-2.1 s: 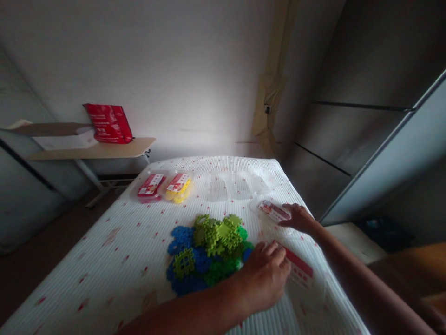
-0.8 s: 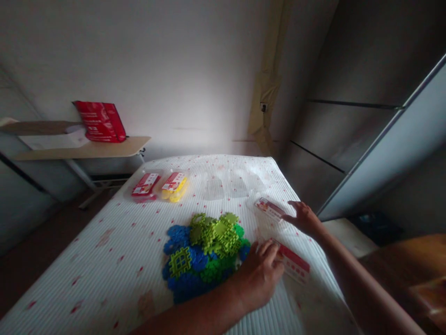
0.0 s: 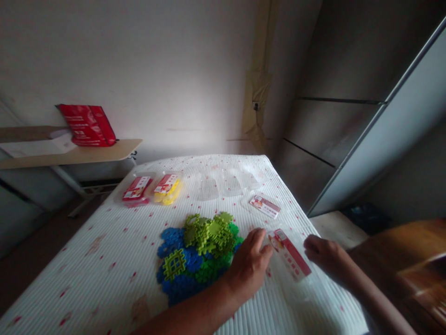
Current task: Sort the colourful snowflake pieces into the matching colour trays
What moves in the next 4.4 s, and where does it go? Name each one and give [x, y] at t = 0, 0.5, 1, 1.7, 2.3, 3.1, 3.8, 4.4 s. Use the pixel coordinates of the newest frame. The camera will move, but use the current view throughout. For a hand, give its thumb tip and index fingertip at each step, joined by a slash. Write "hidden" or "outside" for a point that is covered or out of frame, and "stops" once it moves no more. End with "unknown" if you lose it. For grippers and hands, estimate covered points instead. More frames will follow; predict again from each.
clear lid with red and white label: [290, 255] [301, 264] [298, 267] [263, 212] [275, 255] [283, 262] [286, 264] [286, 265]
left hand: [264, 254]/[272, 253] [274, 255]/[280, 256] [270, 263]/[280, 260] [250, 220]/[242, 207] [259, 252]/[253, 233] [267, 267]/[261, 233] [265, 270]/[269, 244] [266, 272]/[274, 254]
right hand: [309, 251]/[306, 252] [326, 268]/[315, 255] [319, 268]/[311, 258] [308, 230]/[304, 230] [309, 259]/[300, 251] [301, 253]/[296, 248] [268, 217]/[270, 201] [274, 204]/[276, 197]

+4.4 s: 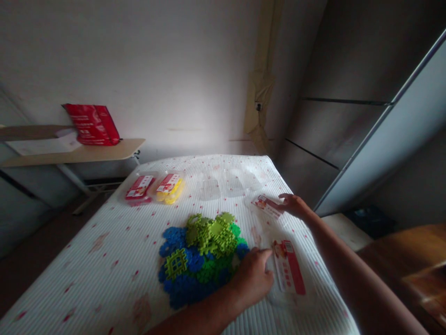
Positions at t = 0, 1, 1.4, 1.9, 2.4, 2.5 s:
clear lid with red and white label: [288, 267] [287, 268] [288, 275] [291, 281] hidden hidden
clear lid with red and white label: [268, 207] [283, 202] [287, 232] [288, 258] [290, 270] [289, 272]
left hand: [268, 273]/[276, 256] [270, 275]/[275, 254] [264, 275]/[269, 250] [261, 274]/[264, 244] [264, 274]/[269, 251] [270, 276]/[269, 251]
right hand: [276, 205]/[278, 198] [299, 204]/[300, 200] [307, 235]/[305, 227] [309, 266]/[307, 254] [310, 275]/[309, 258] [309, 283]/[308, 264]

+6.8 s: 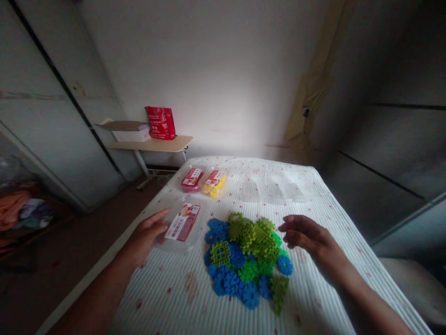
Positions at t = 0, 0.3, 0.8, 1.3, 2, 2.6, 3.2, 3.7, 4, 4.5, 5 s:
clear lid with red and white label: [183, 222] [171, 227] [172, 228] [175, 222] [170, 228] stops
clear plastic tray for yellow pieces: [215, 187] [215, 187] [215, 187] [215, 187] [211, 187] [216, 190] [221, 215] [233, 223] [237, 225] [235, 227] [237, 235]
clear lid with red and white label: [215, 178] [215, 178] [215, 178] [215, 178] [215, 176] [219, 180] [230, 198] [245, 216] [250, 220] [248, 224] [251, 224]
yellow snowflake pieces: [215, 189] [215, 189] [215, 189] [215, 189] [210, 189] [215, 192] [218, 223] [231, 224] [236, 227] [235, 228] [237, 235]
left hand: [171, 226]/[170, 210] [159, 230]/[158, 217] [158, 232]/[157, 223] [167, 219]/[169, 210] [205, 224]/[214, 219] [203, 222]/[212, 216] [205, 213]/[215, 211] [230, 219]/[226, 203] [234, 223]/[225, 203] [230, 223]/[228, 209] [231, 225]/[236, 221]
right hand: [289, 232]/[286, 223] [245, 210]/[245, 205] unknown

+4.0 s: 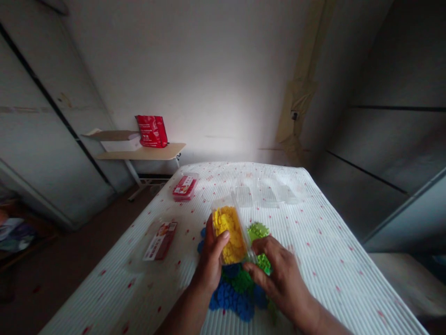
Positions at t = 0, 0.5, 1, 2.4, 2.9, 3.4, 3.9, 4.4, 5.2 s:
clear plastic tray for yellow pieces: [229, 233] [228, 235] [230, 243] hidden [239, 236] [235, 237] [235, 234] [230, 235] [221, 230]
clear lid with red and white label: [242, 226] [240, 230] [243, 231] [266, 222] [267, 222] [267, 222] [268, 221] [266, 221] [257, 227]
yellow snowflake pieces: [229, 234] [227, 236] [229, 243] hidden [244, 244] [251, 250] [256, 257] [248, 275] [248, 275]
left hand: [225, 231]/[216, 210] [221, 231]/[220, 217] [223, 233]/[228, 229] unknown
right hand: [250, 266]/[254, 258] [247, 268]/[252, 263] [250, 274]/[255, 273] [273, 241]/[274, 244] [274, 241]/[271, 236] [274, 242]/[271, 236] [277, 238]/[274, 233] [277, 238]/[273, 232] [276, 240]/[269, 239]

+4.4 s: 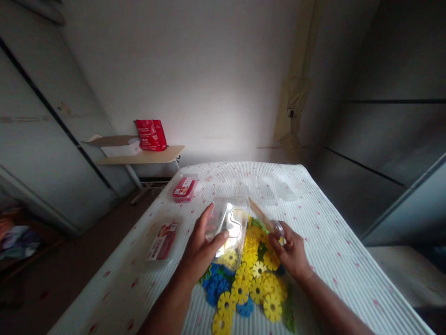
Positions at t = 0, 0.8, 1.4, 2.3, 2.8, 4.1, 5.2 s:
clear plastic tray for yellow pieces: [228, 233] [219, 228] [232, 251] [269, 222] [271, 212] [216, 193] [218, 192]
clear lid with red and white label: [263, 218] [255, 224] [238, 221] [196, 217] [157, 241] stops
left hand: [224, 231]/[211, 207] [200, 219]/[223, 215] [210, 229]/[230, 223] [181, 226]/[178, 213] [141, 241]/[143, 230] [139, 240]/[140, 237] [174, 202]/[163, 193]
right hand: [273, 234]/[270, 228] [272, 236]/[266, 235] [274, 239]/[267, 234] [280, 230]/[285, 216] [287, 222]/[290, 208] [228, 190]/[228, 184] [231, 183]/[233, 178]

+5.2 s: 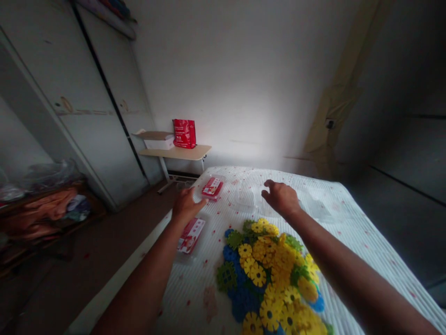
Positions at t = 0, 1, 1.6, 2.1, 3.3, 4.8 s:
clear tray of red pieces: [212, 191] [220, 199] [278, 254] [256, 240] [263, 247] [262, 252]
clear lid with red and white label: [213, 185] [218, 190] [283, 237] [265, 231] [274, 238] [279, 249]
left hand: [206, 200]/[196, 190] [207, 204]/[211, 192] [244, 226]/[242, 202] [249, 230]/[245, 215] [260, 231]/[255, 216] [258, 231]/[262, 226]
right hand: [266, 191]/[267, 186] [306, 237]/[300, 220] [323, 281]/[316, 269] [285, 278]/[278, 272] [301, 265]/[295, 278] [294, 278]/[290, 266]

